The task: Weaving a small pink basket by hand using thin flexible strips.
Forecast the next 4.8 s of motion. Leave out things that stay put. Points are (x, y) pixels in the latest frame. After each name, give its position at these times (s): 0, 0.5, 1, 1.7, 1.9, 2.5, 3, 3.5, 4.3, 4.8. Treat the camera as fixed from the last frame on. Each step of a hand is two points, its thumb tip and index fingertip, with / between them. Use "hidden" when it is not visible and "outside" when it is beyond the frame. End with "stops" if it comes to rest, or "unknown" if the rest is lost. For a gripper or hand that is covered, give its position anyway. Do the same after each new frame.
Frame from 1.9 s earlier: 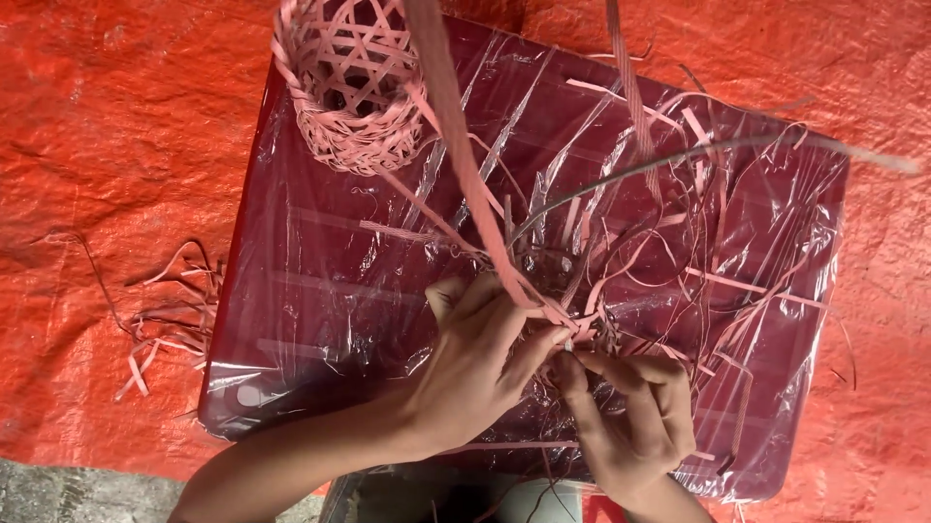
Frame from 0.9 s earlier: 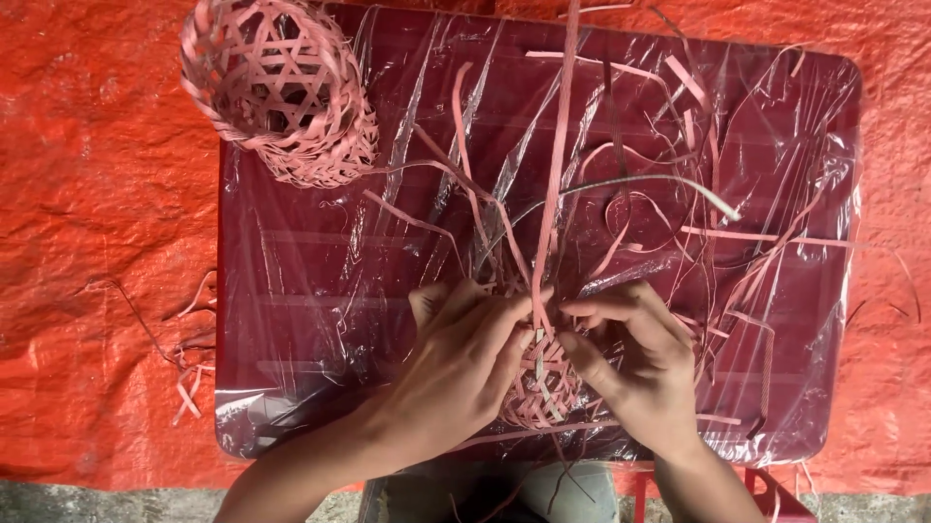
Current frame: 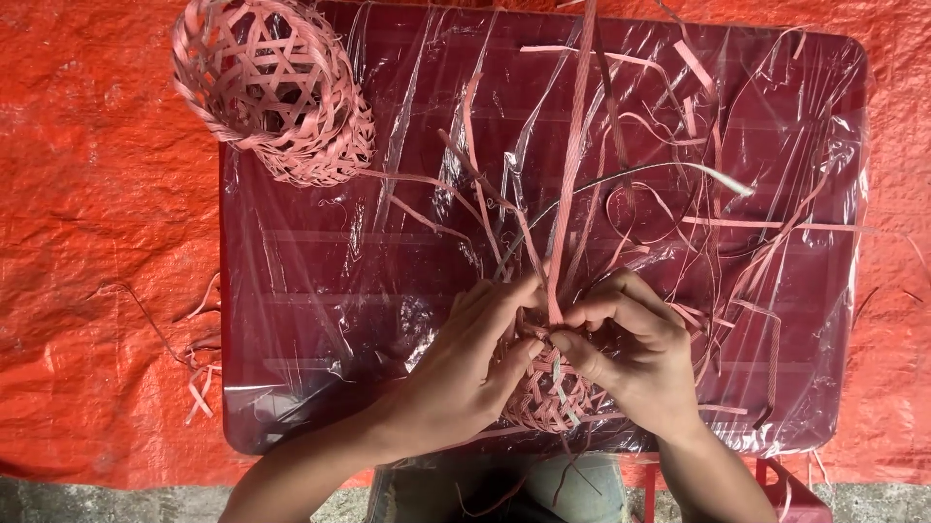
partly woven pink basket: (553, 372) (546, 372) (547, 373) (534, 380) (536, 382) (536, 394) (537, 400) (512, 400) (530, 363) (539, 364)
left hand: (534, 349)/(539, 273) (532, 337)/(532, 301) (532, 328)/(555, 317) (519, 317)/(540, 307) (523, 322)/(553, 294) (518, 317)/(532, 311) (505, 310)/(517, 294) (495, 303)/(515, 294) (536, 343)/(526, 303) (539, 346)/(537, 317)
right hand: (559, 337)/(566, 329) (555, 335)/(564, 332) (560, 329)/(571, 285) (541, 344)/(554, 338) (541, 344)/(555, 341) (532, 350)/(550, 350) (524, 357)/(534, 349) (534, 357)/(538, 357) (549, 321)/(561, 315) (550, 325)/(556, 320)

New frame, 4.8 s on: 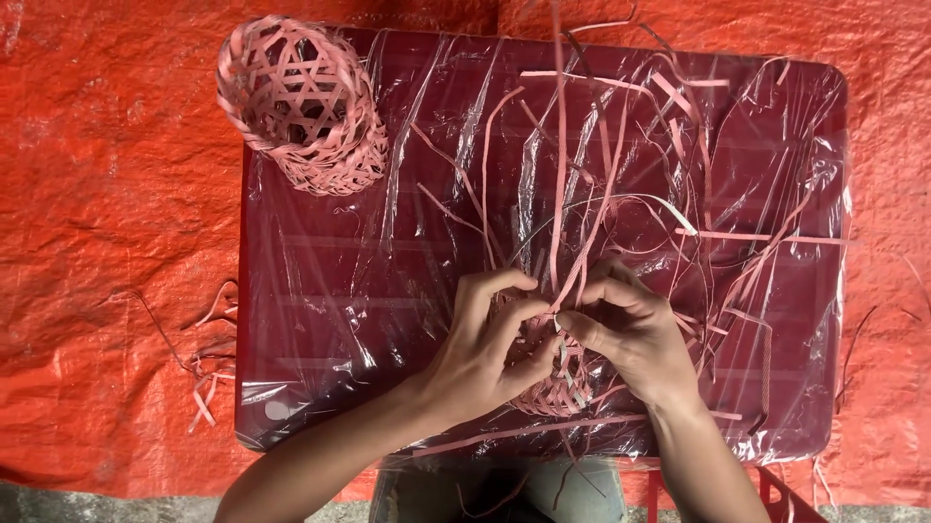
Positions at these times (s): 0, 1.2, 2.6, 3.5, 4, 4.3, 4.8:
partly woven pink basket: (550, 357) (557, 341) (530, 353) (556, 344) (555, 349) (553, 352) (550, 356)
left hand: (550, 341)/(548, 313) (517, 315)/(537, 294) (539, 343)/(529, 304) (539, 342)/(551, 315) (533, 330)/(548, 327) (530, 330)/(538, 328) (521, 349)/(531, 331)
right hand: (560, 322)/(566, 317) (585, 317)/(587, 314) (585, 325)/(566, 304) (574, 326)/(578, 307) (560, 336)/(576, 312) (554, 340)/(566, 318) (549, 349)/(558, 321)

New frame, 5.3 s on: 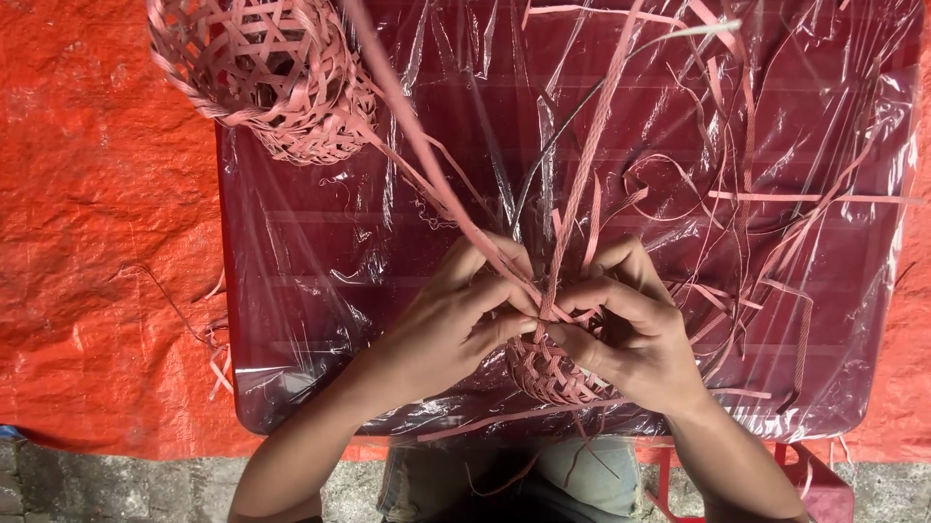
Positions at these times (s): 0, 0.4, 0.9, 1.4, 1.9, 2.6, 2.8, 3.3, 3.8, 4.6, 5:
partly woven pink basket: (559, 349) (571, 352) (577, 353) (564, 354) (552, 352) (543, 346) (544, 348) (539, 347) (537, 348) (549, 298) (553, 295)
left hand: (531, 336)/(530, 311) (522, 337)/(535, 320) (536, 335)/(529, 313) (543, 341)/(519, 305) (538, 338)/(533, 312) (538, 313)/(521, 302) (535, 315)/(520, 296) (539, 317)/(523, 301) (541, 326)/(517, 308) (559, 383)/(571, 232) (566, 377)/(592, 239)
right hand: (553, 334)/(559, 307) (556, 336)/(561, 306) (556, 336)/(564, 302) (581, 319)/(563, 297) (573, 334)/(569, 310) (591, 320)/(587, 291) (584, 324)/(575, 306) (563, 344)/(558, 313) (559, 356)/(563, 324) (621, 280)/(638, 235) (613, 268)/(612, 254)

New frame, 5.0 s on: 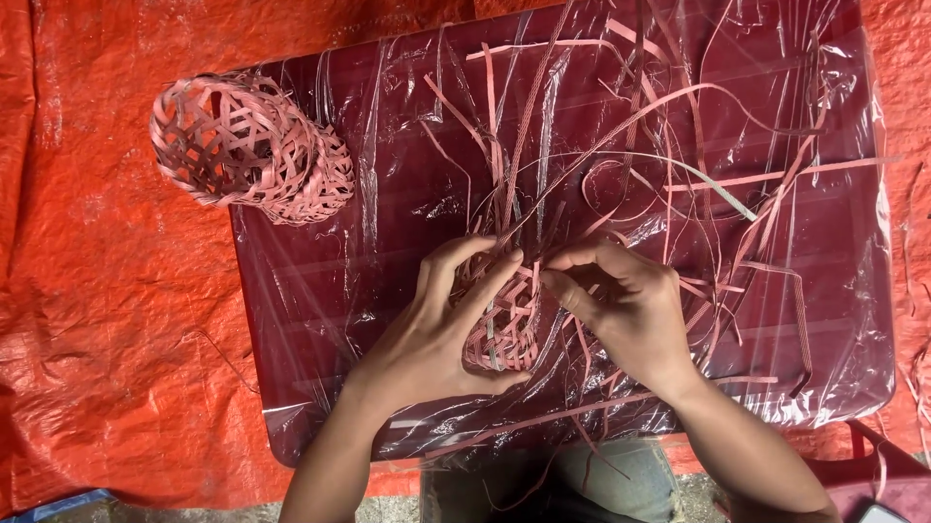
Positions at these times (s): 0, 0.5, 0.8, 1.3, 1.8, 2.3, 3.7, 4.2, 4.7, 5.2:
left hand: (531, 385)/(516, 257) (534, 385)/(527, 270) (535, 382)/(522, 264) (536, 388)/(522, 273) (534, 406)/(504, 256) (556, 377)/(526, 301) (504, 308)/(488, 289) (503, 314)/(490, 298) (506, 326)/(496, 297) (491, 326)/(485, 316)
right hand: (551, 279)/(549, 266) (552, 284)/(545, 274) (548, 292)/(536, 276) (544, 292)/(535, 274) (554, 287)/(551, 263) (540, 307)/(545, 278) (522, 314)/(526, 301) (521, 317)/(523, 300) (536, 313)/(540, 309) (535, 315)/(532, 312)

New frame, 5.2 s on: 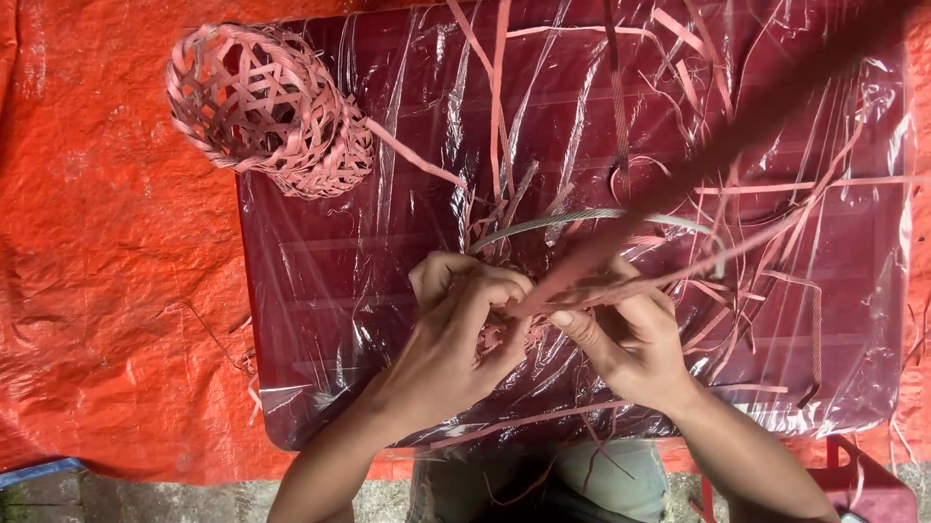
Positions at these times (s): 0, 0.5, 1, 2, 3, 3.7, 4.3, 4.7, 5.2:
partly woven pink basket: (512, 302) (520, 297) (520, 296) (521, 306) (525, 305) (526, 304) (529, 302) (530, 287) (522, 279)
left hand: (519, 320)/(516, 309) (516, 312)/(529, 307) (522, 317)/(536, 314) (506, 301)/(501, 232) (536, 338)/(530, 279) (536, 350)/(535, 274) (549, 351)/(545, 287) (555, 356)/(521, 221) (550, 340)/(506, 215)
right hand: (563, 312)/(562, 309) (559, 304)/(564, 298) (559, 296)/(563, 289) (561, 310)/(557, 301) (563, 284)/(560, 281) (568, 281)/(559, 280) (573, 286)/(559, 284) (601, 275)/(593, 268) (696, 239)/(698, 268)

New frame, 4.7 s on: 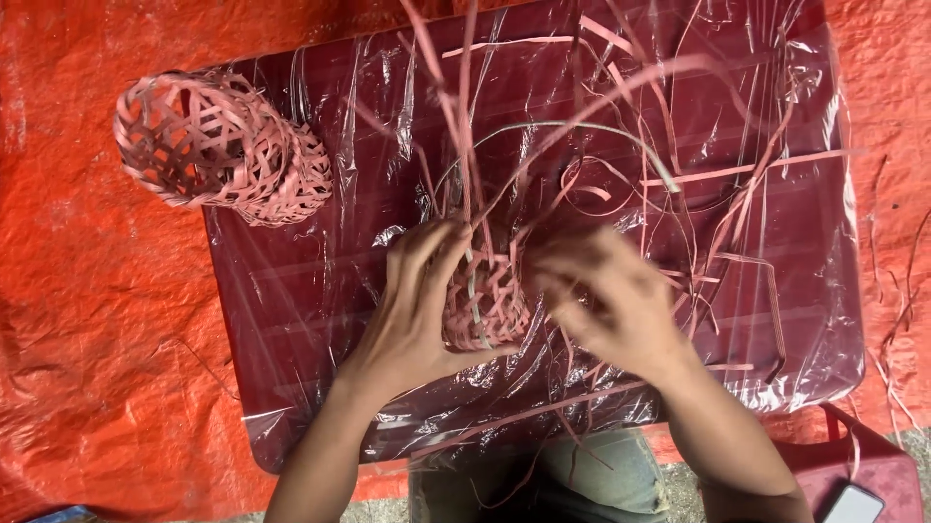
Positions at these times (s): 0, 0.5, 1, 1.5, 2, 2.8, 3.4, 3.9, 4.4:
partly woven pink basket: (484, 293) (477, 286) (468, 291) (480, 294) (479, 285) (452, 279) stops
thin pink strip: hidden (620, 165) (781, 175) (722, 195) (661, 201) (578, 165) (561, 175) hidden hidden
long straight pink strip: (582, 397) (582, 397) (582, 397) (582, 397) (582, 397) (582, 397) (582, 397) (566, 382) (571, 368)
tangle of pink strip offcuts: (687, 283) (687, 283) (687, 283) (687, 283) (687, 283) (687, 283) (604, 321) (609, 328) (604, 319)
left hand: (518, 357)/(466, 232) (512, 342)/(451, 228) (516, 332)/(456, 249) (532, 346)/(495, 275) (535, 362)/(527, 295) (503, 314)/(486, 265) (505, 310)/(488, 260) (503, 308)/(490, 259) (497, 306)/(483, 260)
right hand: (547, 275)/(537, 270) (639, 232)/(645, 260) (794, 186)/(771, 197) (663, 220)/(662, 255) (659, 209)/(607, 238) (586, 232)/(610, 226) (578, 353)/(566, 361) (584, 343)/(572, 342) (612, 325)/(599, 327)

